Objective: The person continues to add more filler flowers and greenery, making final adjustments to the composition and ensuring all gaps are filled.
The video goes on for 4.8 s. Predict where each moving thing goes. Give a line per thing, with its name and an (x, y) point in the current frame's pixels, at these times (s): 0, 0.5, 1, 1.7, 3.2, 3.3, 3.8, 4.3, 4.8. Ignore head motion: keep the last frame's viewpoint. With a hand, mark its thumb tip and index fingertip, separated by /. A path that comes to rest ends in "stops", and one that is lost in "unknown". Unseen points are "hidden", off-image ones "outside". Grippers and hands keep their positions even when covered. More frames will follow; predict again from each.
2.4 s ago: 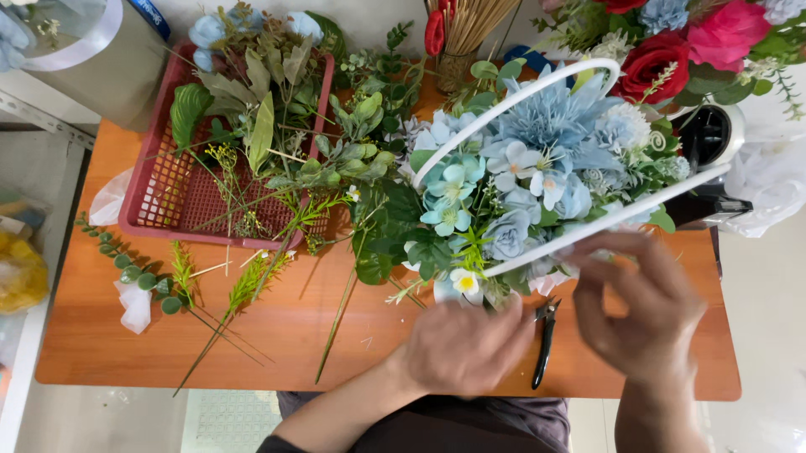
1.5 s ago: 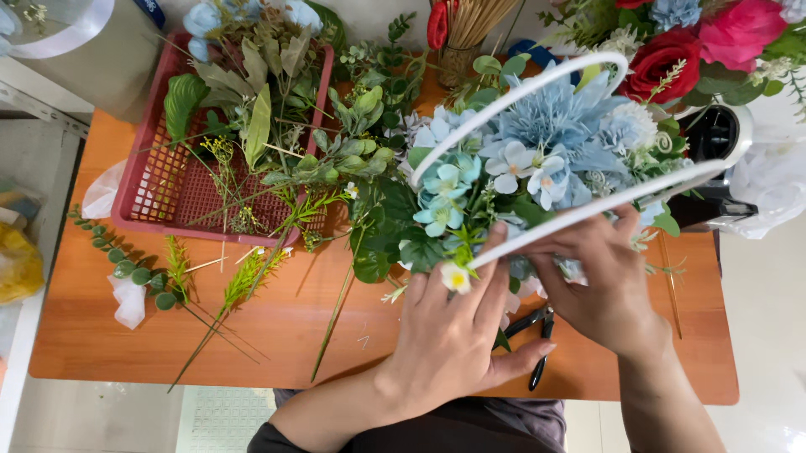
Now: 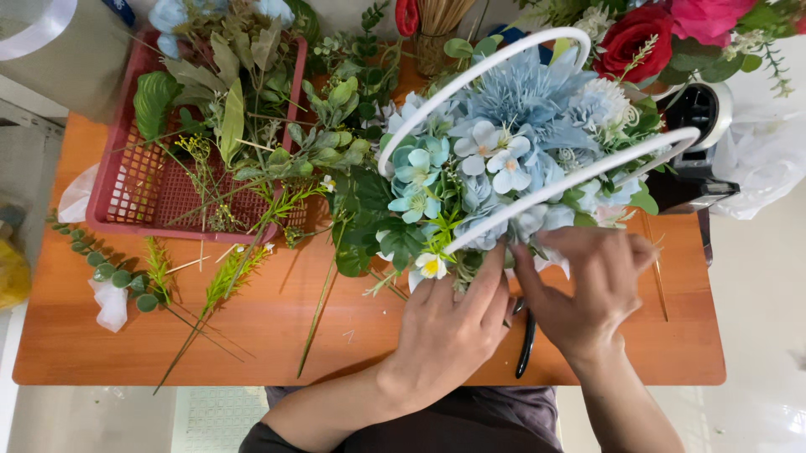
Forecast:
white-handled basket of blue flowers: (510, 161) (507, 158) (512, 161) (505, 162) (487, 170) (495, 165) stops
single daisy sprig: (437, 249) (437, 249) (437, 249) (437, 249) (437, 249) (437, 249) (332, 137) (345, 137) (363, 91)
left hand: (509, 288)/(499, 272) (500, 280)/(495, 261) (509, 323)/(507, 287) (438, 323)/(418, 290) (417, 332)/(417, 294) (347, 316)/(352, 292) (363, 149)/(366, 138) (381, 173)/(374, 114) (378, 126)/(369, 91)
right hand: (521, 230)/(534, 236) (531, 214)/(526, 222) (592, 248)/(580, 247) (626, 210)/(609, 214) (617, 227)/(651, 166) (678, 236)/(704, 204) (649, 261)/(666, 239) (560, 260)/(596, 220) (556, 239)/(564, 232)

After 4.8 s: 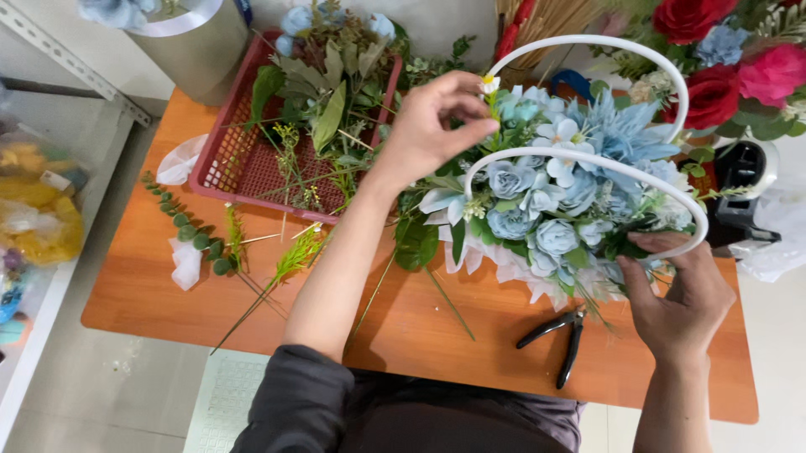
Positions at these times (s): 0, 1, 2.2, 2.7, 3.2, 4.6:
single daisy sprig: (491, 98) (473, 127) stops
daisy sprig on a wooden pick: (362, 195) (362, 195) (362, 195) (371, 182) (330, 160) outside
left hand: (496, 129)/(491, 99) (212, 262)/(203, 251) (305, 208)/(306, 212) (348, 200)/(347, 199) (337, 183)/(331, 177) (609, 279)/(618, 247)
right hand: (628, 251)/(639, 244) (626, 343)/(640, 334) (445, 336)/(441, 331) (446, 350)/(441, 343) (477, 345)/(470, 338) outside

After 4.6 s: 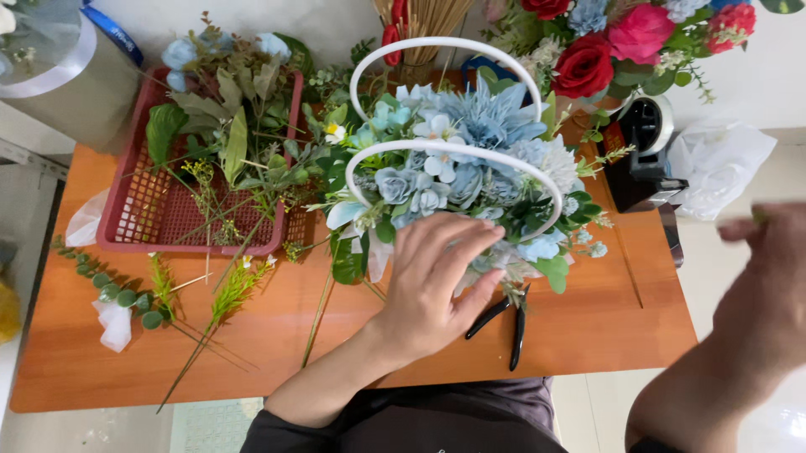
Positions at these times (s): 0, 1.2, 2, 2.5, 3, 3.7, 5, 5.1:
daisy sprig on a wooden pick: (759, 216) (591, 162) (563, 170) (571, 170) (565, 163) (556, 178) (569, 175) (570, 174)
left hand: (499, 267)/(498, 236) (499, 220)/(534, 188) (496, 232)/(536, 191) (509, 242)/(529, 216) (494, 290)/(506, 267) (457, 299)/(465, 282) (451, 308)/(459, 293) (450, 306)/(457, 292)
right hand: (790, 232)/(743, 228) (543, 185)/(544, 186) (539, 188)/(559, 166) (538, 190)/(555, 186) (543, 197)/(562, 163) (544, 199)/(568, 196) (557, 194)/(575, 182) (565, 195)/(583, 182)

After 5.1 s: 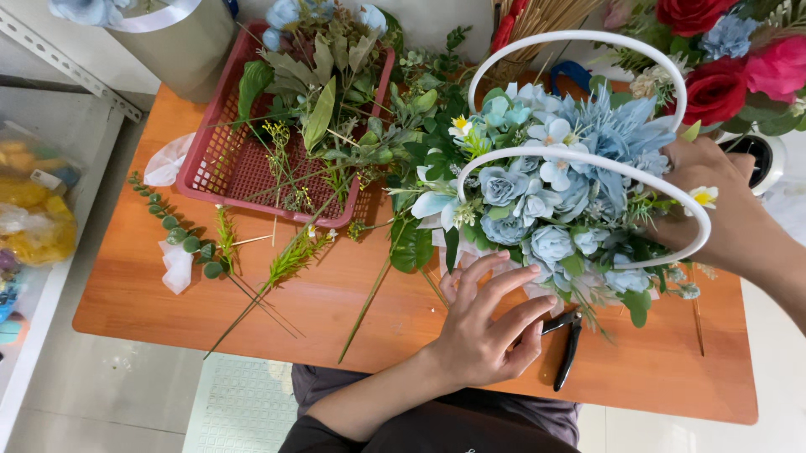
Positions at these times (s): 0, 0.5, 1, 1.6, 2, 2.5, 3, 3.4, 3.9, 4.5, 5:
daisy sprig on a wooden pick: (667, 201) (666, 213) (662, 217) (654, 214) (650, 213) (648, 211) (640, 212) (683, 178) (677, 177) (718, 189) (718, 189)
left hand: (533, 316)/(549, 304) (530, 311)/(544, 298) (529, 308)/(541, 292) (532, 306)/(544, 286) (499, 299)/(497, 287) (466, 256)/(468, 251) (463, 258)/(466, 252) (464, 260)/(460, 245) (466, 263)/(462, 234) (495, 305)/(515, 293) (612, 235)/(646, 195)
right hand: (654, 222)/(680, 212) (666, 227)/(671, 211) (653, 228)/(672, 220) (660, 238)/(665, 212) (664, 233)/(663, 217) (661, 223)/(660, 215) (659, 225)/(661, 214) (648, 212)/(670, 196) (685, 187)/(694, 163) (766, 167)/(777, 142) (705, 238)/(705, 193)

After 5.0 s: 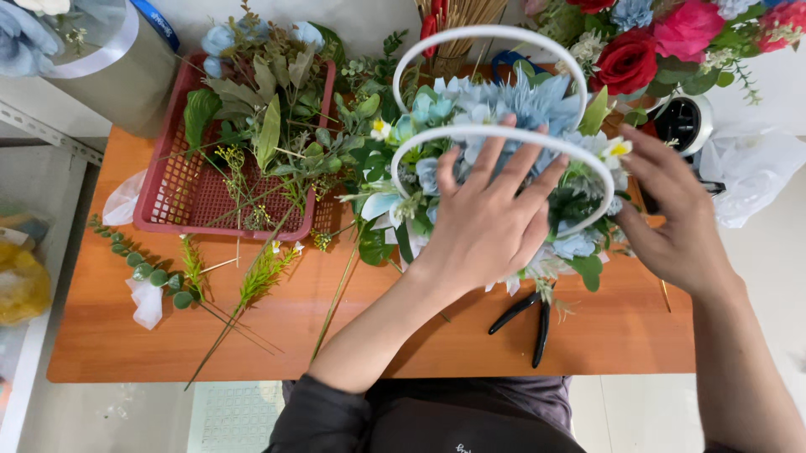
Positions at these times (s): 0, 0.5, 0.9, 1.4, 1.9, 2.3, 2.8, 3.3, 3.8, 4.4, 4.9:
white-handled basket of blue flowers: (497, 170) (511, 168) (544, 138) (535, 136) stops
branched daisy stem with several blooms: (259, 276) (259, 276) (259, 276) (257, 281) (235, 333) (435, 302) (498, 302) (497, 301) (421, 334) (125, 279) (132, 265)
left hand: (538, 209)/(560, 167) (369, 259)/(374, 219) (423, 269)/(421, 234) (246, 307)/(234, 298) (239, 323)/(238, 318) (415, 311)/(415, 308) (459, 319)/(456, 289) (464, 305)/(466, 310) (406, 313)/(399, 299) (132, 328)/(127, 329) (145, 310)/(140, 309)
right hand: (630, 200)/(620, 157) (526, 283)/(526, 262) (551, 242)/(559, 241) (597, 276)/(606, 257) (629, 295)/(656, 275) (524, 320)/(522, 298) (454, 314)/(457, 325) (470, 316)/(475, 320) (497, 314)/(501, 302) (350, 269)/(346, 266) (342, 243)/(345, 239)

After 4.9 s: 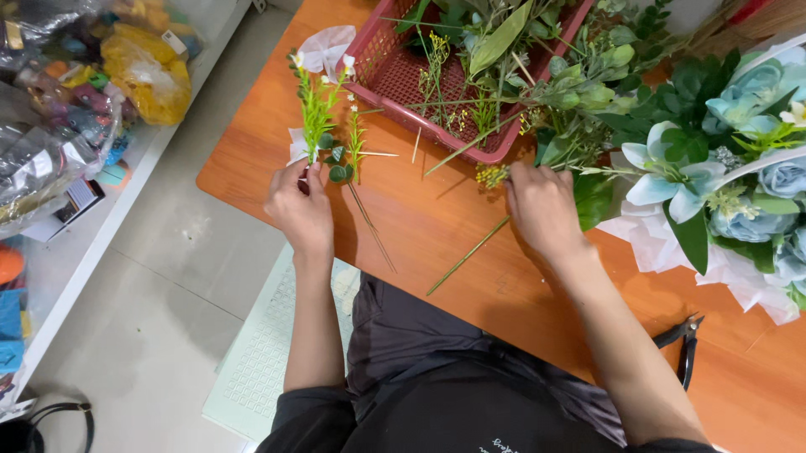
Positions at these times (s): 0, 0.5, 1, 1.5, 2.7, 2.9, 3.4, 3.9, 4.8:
short green sprig with a white bud: (355, 138) (355, 138) (328, 125) (558, 299) (783, 271) (782, 249) (762, 251) (532, 351) (540, 332)
yellow-green berry sprig: (492, 176) (478, 212) stops
left hand: (312, 165)/(309, 162) (361, 166)/(348, 162) (337, 156)/(332, 157) (542, 297)/(548, 295) (650, 295)/(656, 277) (640, 293)/(647, 276) (620, 292)/(630, 273) (538, 313)/(551, 322) (560, 333)/(560, 334)
right hand: (511, 189)/(516, 186) (502, 221)/(501, 218) (525, 253)/(523, 243) (543, 313)/(559, 302) (792, 240)/(786, 254) (776, 223)/(775, 242) (767, 222)/(755, 248) (554, 358)/(551, 348) (628, 339)/(634, 336)

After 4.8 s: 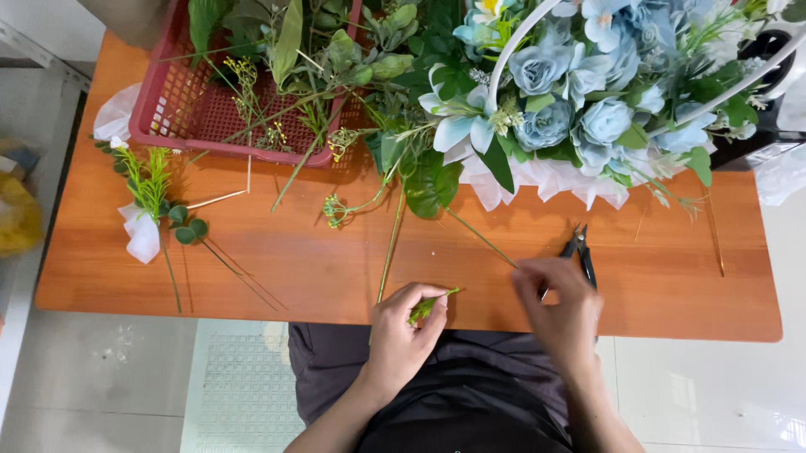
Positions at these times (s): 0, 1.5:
black wire cutters: (577, 255) (490, 305)
left hand: (445, 299)/(447, 299) (443, 280)/(444, 290)
right hand: (515, 275)/(519, 271) (491, 315)/(481, 300)

